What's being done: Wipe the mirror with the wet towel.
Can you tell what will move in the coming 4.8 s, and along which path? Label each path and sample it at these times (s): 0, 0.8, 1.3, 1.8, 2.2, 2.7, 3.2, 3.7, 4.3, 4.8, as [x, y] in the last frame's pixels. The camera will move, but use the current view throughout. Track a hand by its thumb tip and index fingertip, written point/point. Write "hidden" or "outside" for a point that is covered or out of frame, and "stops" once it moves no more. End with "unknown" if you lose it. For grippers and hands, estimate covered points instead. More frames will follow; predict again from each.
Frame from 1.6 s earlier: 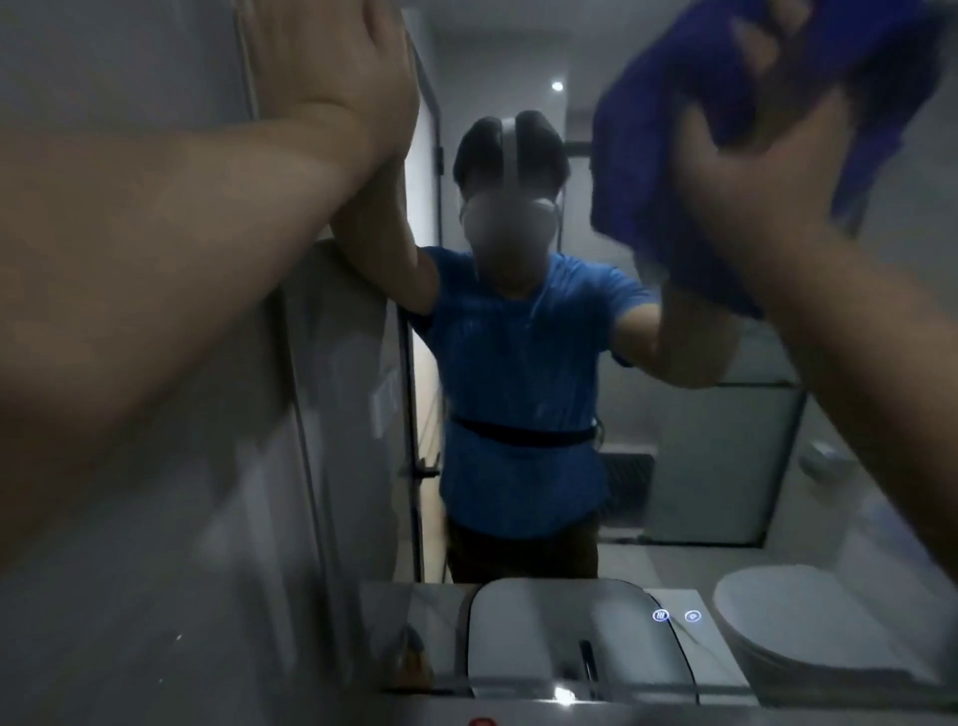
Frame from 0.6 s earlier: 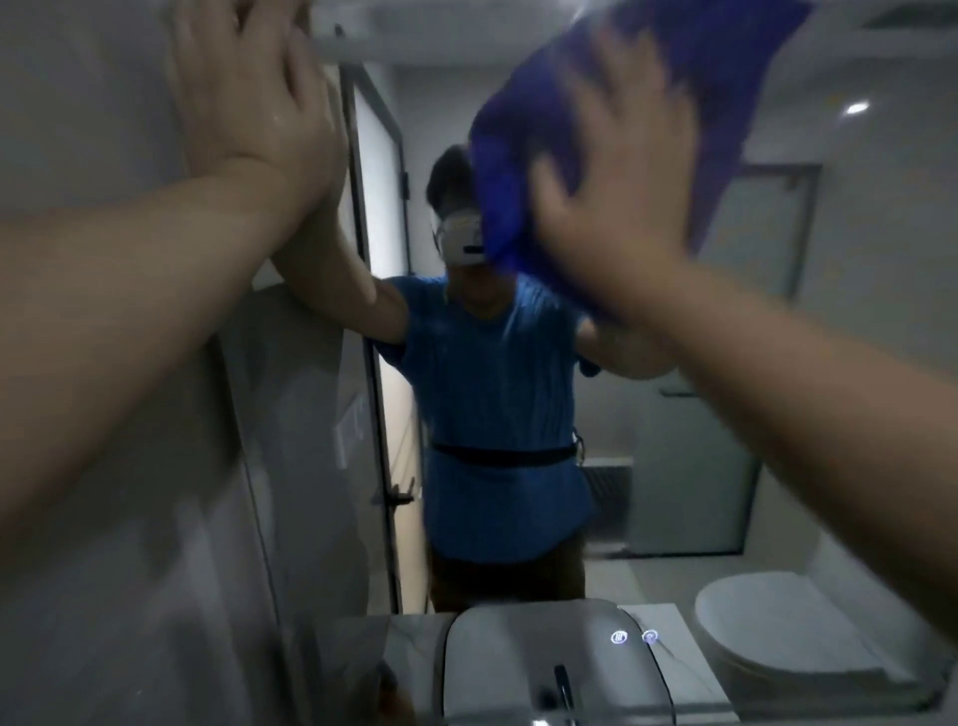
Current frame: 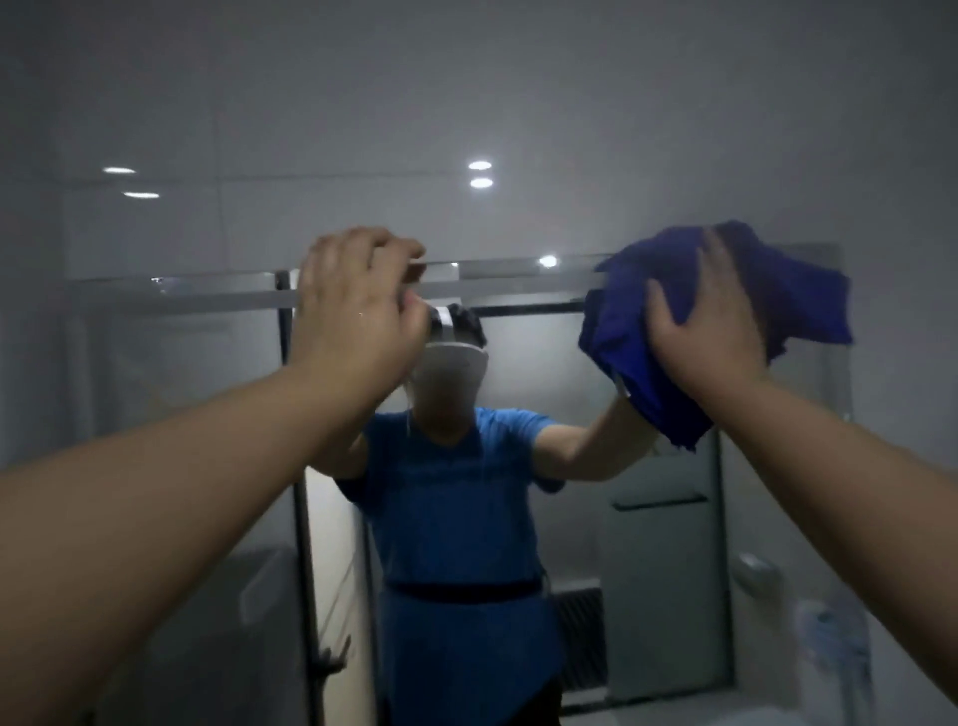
blue towel: [704, 311] [611, 382] [778, 298] [629, 458] [813, 458] [638, 712] [604, 418] [508, 585] [518, 709] [256, 621]
left hand: [410, 295]/[413, 251] [472, 320]/[482, 264] [479, 316]/[483, 266] [499, 354]/[502, 322] [501, 515]/[495, 499] [502, 511]/[496, 505] [499, 526]/[495, 505] [555, 651]/[493, 546] outside/[523, 684] [287, 616]/[244, 593]
right hand: [652, 284]/[700, 237] [562, 409]/[553, 334] [743, 255]/[799, 231] [566, 492]/[595, 399] [795, 425]/[852, 420] outside/[610, 682] [572, 384]/[624, 368] [507, 540]/[505, 521] [469, 484]/[474, 471] [506, 486]/[505, 473]

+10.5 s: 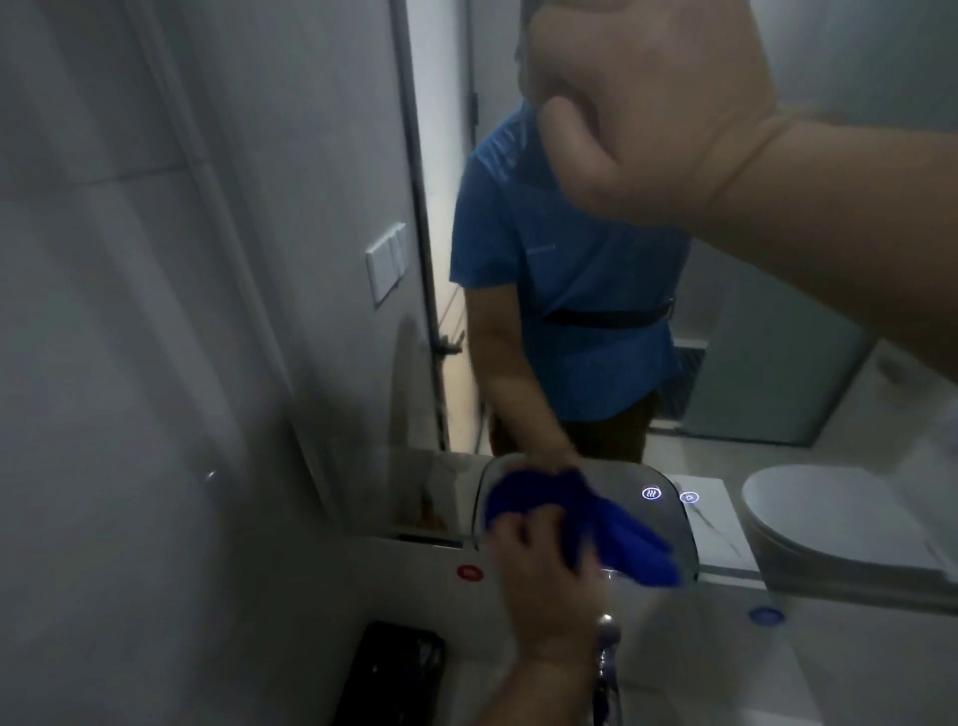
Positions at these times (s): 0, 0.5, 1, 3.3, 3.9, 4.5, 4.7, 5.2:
blue towel: hidden hidden [766, 544] [886, 372] outside outside outside [896, 517]

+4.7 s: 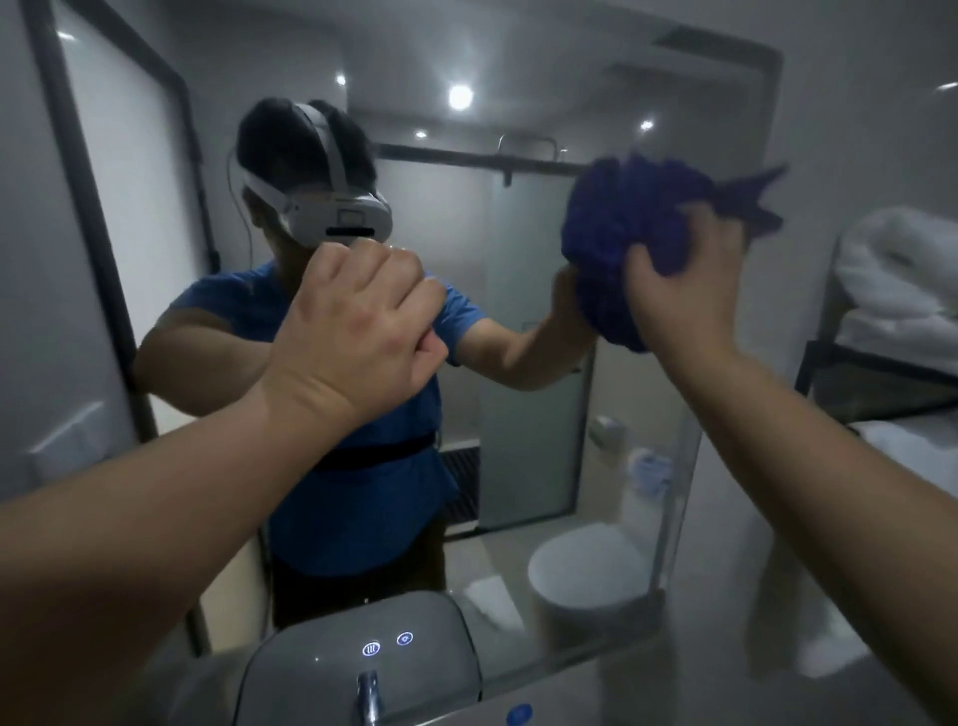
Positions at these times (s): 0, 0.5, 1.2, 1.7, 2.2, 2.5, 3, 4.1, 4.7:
blue towel: [656, 240] [544, 594] [552, 292] [513, 66] outside [686, 96] [396, 65] outside outside
left hand: [416, 311]/[406, 299] [419, 311]/[405, 296] [445, 328]/[448, 314] [508, 239]/[492, 94] outside outside outside outside outside
right hand: [631, 244]/[650, 212] [542, 631]/[531, 575] [513, 275]/[555, 268] [519, 63]/[499, 19] outside [730, 6]/[741, 34] outside outside/[531, 29] outside/[534, 32]

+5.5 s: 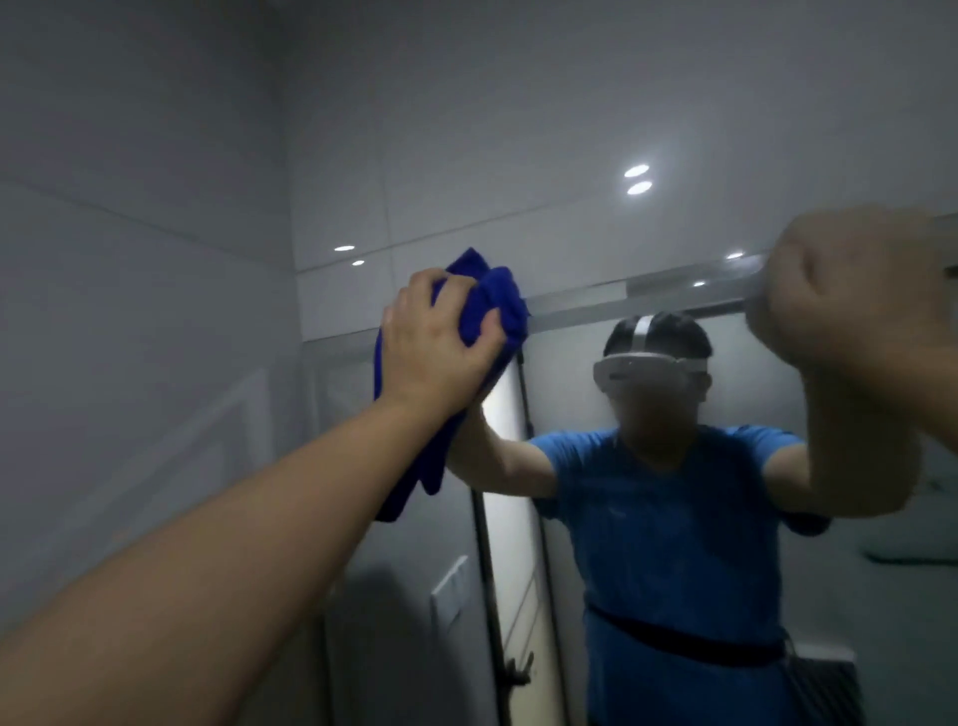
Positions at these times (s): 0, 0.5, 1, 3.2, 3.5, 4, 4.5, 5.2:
blue towel: [449, 352] [323, 368] [354, 724] hidden hidden hidden outside outside
left hand: [484, 317]/[464, 294] [347, 383]/[321, 360] outside unknown
right hand: [793, 255]/[807, 275] [552, 422]/[553, 414] [518, 457]/[532, 439] outside outside outside outside outside

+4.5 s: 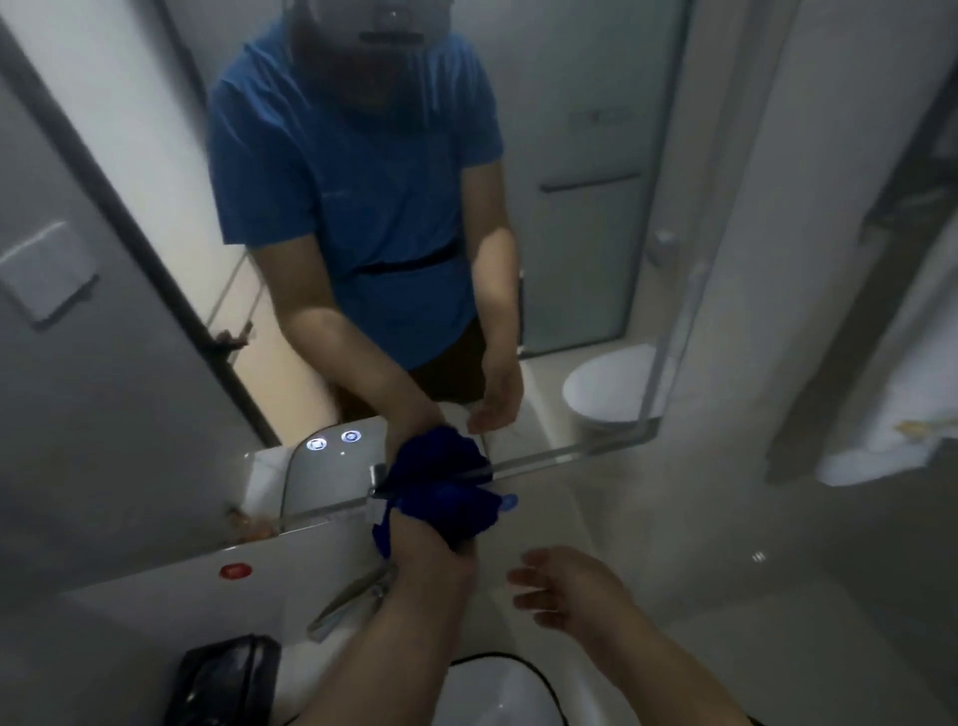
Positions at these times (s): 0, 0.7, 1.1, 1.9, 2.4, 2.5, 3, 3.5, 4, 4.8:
blue towel: [437, 501] [648, 435] [722, 272] [705, 294] [738, 214] [707, 292] [749, 168] [743, 191] [674, 388] outside
left hand: [425, 495]/[420, 483] [629, 440]/[631, 438] [466, 128]/[471, 138] [313, 24]/outside [305, 8]/outside [302, 13]/outside [310, 19]/outside [308, 22]/outside [309, 25]/outside [308, 10]/[317, 13]
right hand: [538, 564]/[524, 566] [659, 407]/[631, 429] [732, 238]/[726, 244] [697, 248]/[698, 274] [740, 169]/[724, 174] [715, 264]/[688, 278] [746, 99]/[737, 112] [739, 165]/[726, 159] [676, 364]/[664, 363] outside

